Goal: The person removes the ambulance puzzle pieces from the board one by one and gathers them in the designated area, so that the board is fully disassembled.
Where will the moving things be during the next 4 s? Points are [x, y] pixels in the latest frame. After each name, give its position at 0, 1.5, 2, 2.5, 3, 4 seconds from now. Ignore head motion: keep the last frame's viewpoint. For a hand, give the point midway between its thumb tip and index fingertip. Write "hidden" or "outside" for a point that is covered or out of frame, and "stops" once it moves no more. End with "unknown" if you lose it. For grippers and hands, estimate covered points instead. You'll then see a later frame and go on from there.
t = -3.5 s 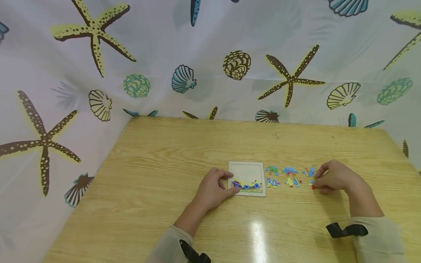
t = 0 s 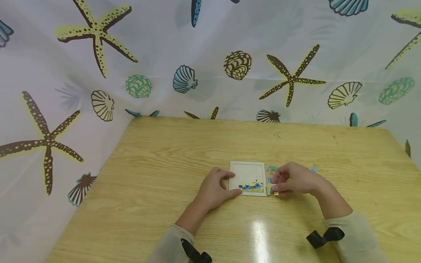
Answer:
yellow puzzle piece with purple-blue patch: [272, 188] [274, 197] stops
yellow-green puzzle piece with small blue patches: [247, 187] [247, 187] [246, 188] [246, 187] [246, 186] [272, 185]
right hand: [256, 181] [237, 180] [236, 183] [236, 182] [236, 181] [258, 177]

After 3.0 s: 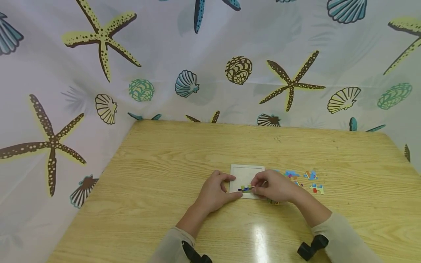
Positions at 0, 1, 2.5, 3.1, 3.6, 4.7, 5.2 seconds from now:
yellow-green puzzle piece with small blue patches: [247, 188] [273, 188] [294, 200] stops
right hand: [237, 184] [259, 180] [270, 186] [247, 181] [240, 184] stops

